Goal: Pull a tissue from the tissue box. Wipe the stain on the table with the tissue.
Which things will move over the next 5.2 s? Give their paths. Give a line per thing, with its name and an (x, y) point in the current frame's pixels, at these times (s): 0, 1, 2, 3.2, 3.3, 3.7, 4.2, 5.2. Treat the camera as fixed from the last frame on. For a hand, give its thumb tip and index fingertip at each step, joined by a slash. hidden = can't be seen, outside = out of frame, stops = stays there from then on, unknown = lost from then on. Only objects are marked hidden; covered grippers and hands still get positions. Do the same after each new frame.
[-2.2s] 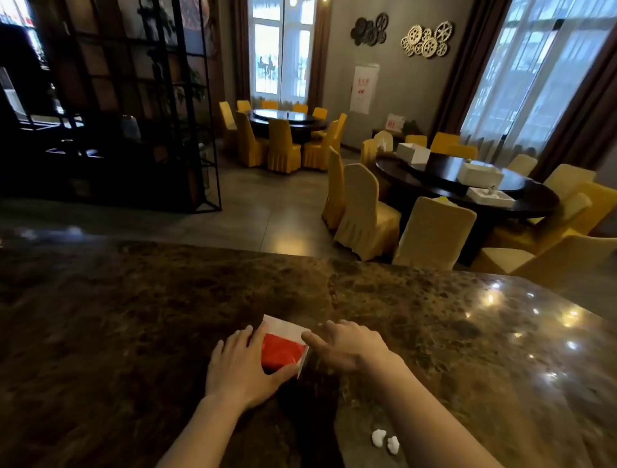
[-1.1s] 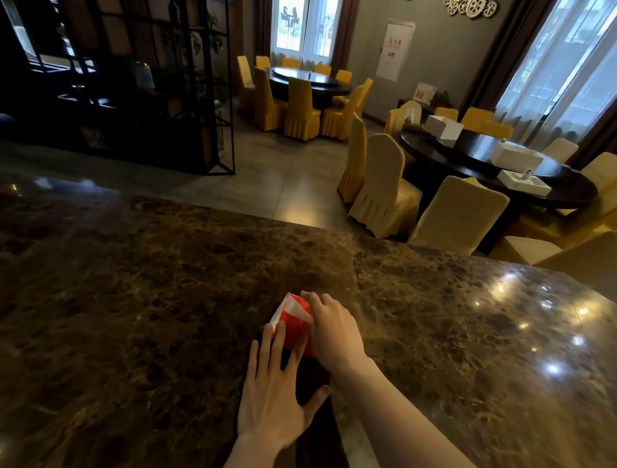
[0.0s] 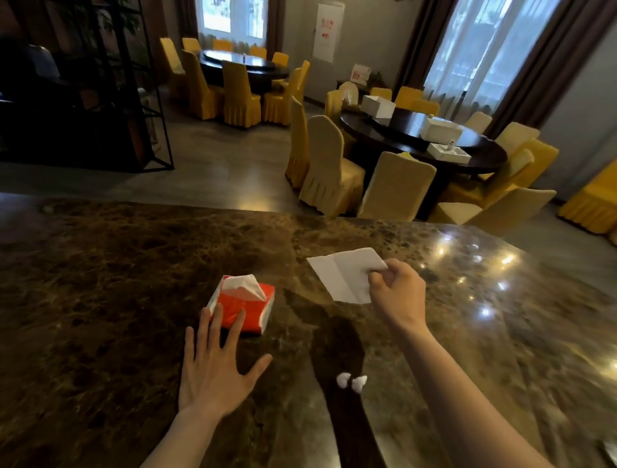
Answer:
white paper tissue: (348, 274) (364, 372) (340, 370) (405, 362) (396, 362) (378, 360) (389, 353) (382, 356)
left hand: (268, 355)/(234, 308) (304, 398)/(287, 348) stops
right hand: (377, 270)/(373, 268) (346, 395)/(347, 359) (322, 393)/(325, 358) (410, 383)/(406, 380) (404, 388)/(396, 384) (384, 378)/(376, 377) (404, 378)/(388, 368) (397, 371)/(383, 353)

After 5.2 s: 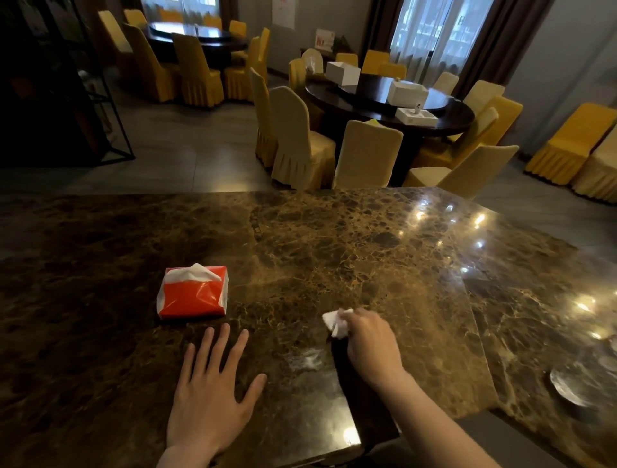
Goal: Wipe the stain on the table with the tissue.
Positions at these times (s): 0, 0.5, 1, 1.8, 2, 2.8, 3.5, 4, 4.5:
white paper tissue: (337, 322) (339, 324) (294, 356) (298, 352) (279, 370) (281, 365) (304, 357) (314, 346) (295, 339)
right hand: (354, 334)/(340, 319) (351, 334)/(341, 332) (300, 374)/(296, 369) (311, 357)/(300, 356) (283, 374)/(281, 376) (282, 376)/(276, 375) (314, 381)/(305, 376) (325, 368)/(311, 358) (308, 358)/(293, 351)

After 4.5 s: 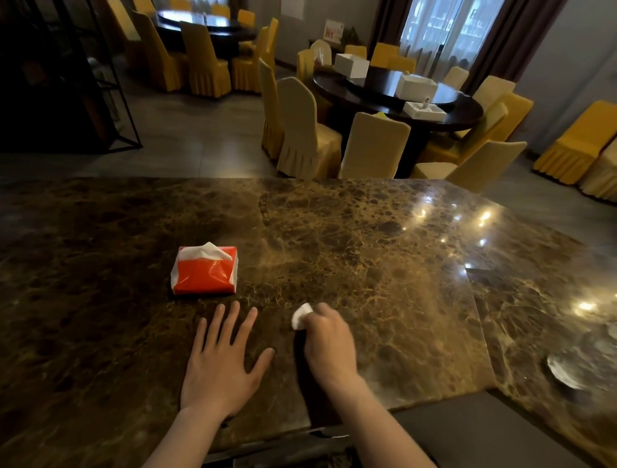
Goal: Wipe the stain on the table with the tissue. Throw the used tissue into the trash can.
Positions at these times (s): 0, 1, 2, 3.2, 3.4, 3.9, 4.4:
white paper tissue: (302, 317) (308, 334) (301, 316) (303, 392) (295, 391) outside hidden
left hand: (270, 348)/(252, 306) (269, 347)/(251, 305) (270, 347)/(252, 304) (268, 345)/(250, 304) (269, 346)/(251, 305) (205, 368)/(186, 321) (200, 376)/(182, 328)
right hand: (314, 335)/(300, 328) (317, 348)/(305, 343) (304, 319)/(301, 321) (307, 393)/(309, 385) (299, 394)/(301, 381) outside outside

